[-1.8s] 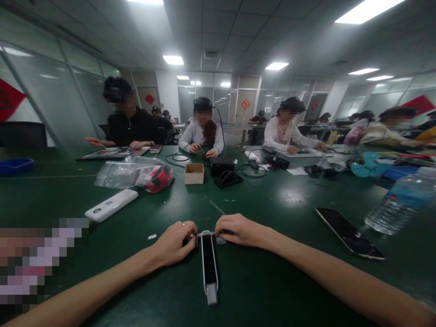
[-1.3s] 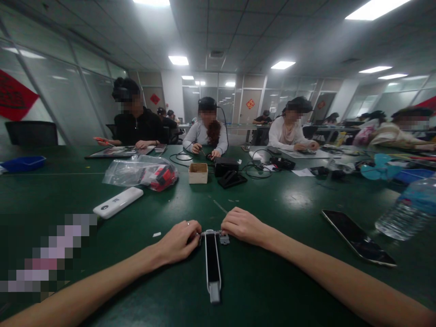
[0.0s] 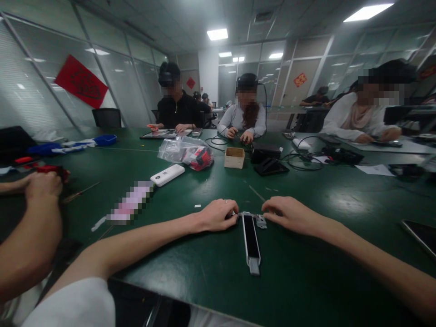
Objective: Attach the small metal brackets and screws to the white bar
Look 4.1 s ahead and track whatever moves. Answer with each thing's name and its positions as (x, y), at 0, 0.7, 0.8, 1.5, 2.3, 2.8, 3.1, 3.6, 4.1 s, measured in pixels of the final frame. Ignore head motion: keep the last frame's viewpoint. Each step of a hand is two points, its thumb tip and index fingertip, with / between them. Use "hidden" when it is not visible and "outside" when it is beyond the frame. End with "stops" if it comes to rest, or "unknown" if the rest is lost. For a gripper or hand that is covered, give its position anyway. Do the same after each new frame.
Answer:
left hand: (235, 216)/(236, 214) (236, 217)/(237, 215) (236, 216)/(237, 214) (237, 215)/(236, 213) (248, 217)/(248, 215) (236, 206)/(234, 206) (234, 209)/(235, 210) (236, 216)/(237, 214) (237, 214)/(237, 213)
right hand: (265, 215)/(264, 214) (269, 211)/(268, 211) (268, 213)/(266, 210) (271, 208)/(267, 208) (253, 215)/(262, 214) (262, 212)/(260, 213) (260, 214)/(258, 215) stops

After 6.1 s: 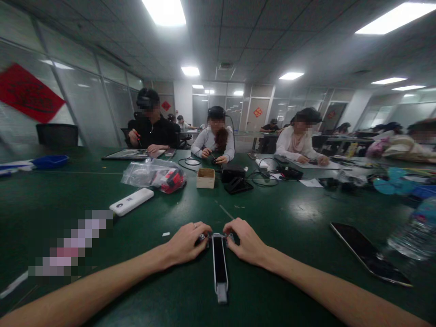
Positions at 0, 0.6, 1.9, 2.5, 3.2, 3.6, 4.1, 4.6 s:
right hand: (230, 239)/(225, 235) (255, 200)/(254, 195) (229, 238)/(227, 238) stops

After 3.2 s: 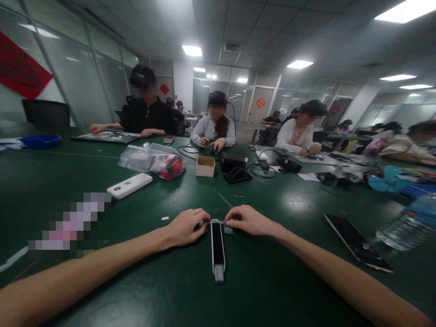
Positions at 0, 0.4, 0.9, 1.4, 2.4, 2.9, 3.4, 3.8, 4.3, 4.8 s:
right hand: (227, 224)/(225, 224) (227, 223)/(227, 224) (227, 225)/(227, 224) (226, 223)/(226, 225) (226, 223)/(226, 225) (228, 220)/(227, 223) (230, 224)/(227, 225) (231, 223)/(227, 225) (239, 212)/(235, 213) (245, 225)/(244, 225)

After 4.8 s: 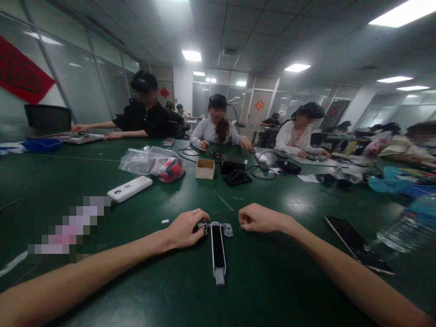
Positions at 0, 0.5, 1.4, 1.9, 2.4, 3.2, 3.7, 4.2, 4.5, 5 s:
left hand: (202, 227)/(208, 222) (221, 238)/(219, 235) (203, 227)/(205, 225) (205, 228)/(205, 226) (206, 227)/(203, 226) (204, 229)/(204, 225) stops
right hand: (245, 228)/(245, 228) (220, 234)/(221, 235) (227, 225)/(226, 225) stops

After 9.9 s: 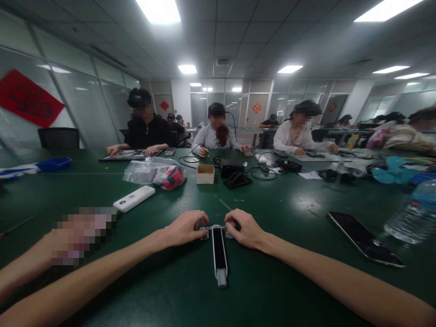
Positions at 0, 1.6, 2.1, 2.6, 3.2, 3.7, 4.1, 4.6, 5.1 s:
white bar with black strip: (219, 253) (313, 198) (306, 195) (306, 195) stops
right hand: (229, 225)/(227, 224) (301, 190)/(301, 183) (303, 190)/(298, 187) stops

